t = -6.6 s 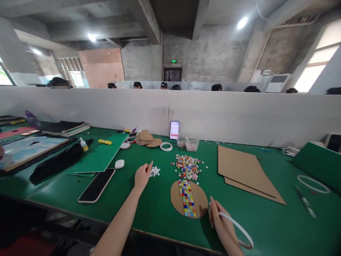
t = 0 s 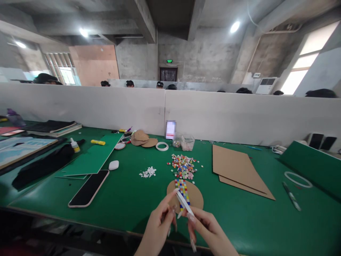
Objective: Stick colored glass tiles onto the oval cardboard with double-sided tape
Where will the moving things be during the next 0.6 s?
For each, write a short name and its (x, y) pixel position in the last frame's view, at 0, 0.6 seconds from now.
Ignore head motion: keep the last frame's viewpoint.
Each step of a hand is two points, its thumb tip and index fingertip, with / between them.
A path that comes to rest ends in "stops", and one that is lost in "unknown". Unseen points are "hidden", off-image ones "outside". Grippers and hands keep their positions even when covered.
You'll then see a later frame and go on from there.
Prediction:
left hand: (176, 207)/(177, 193) (182, 220)/(188, 207)

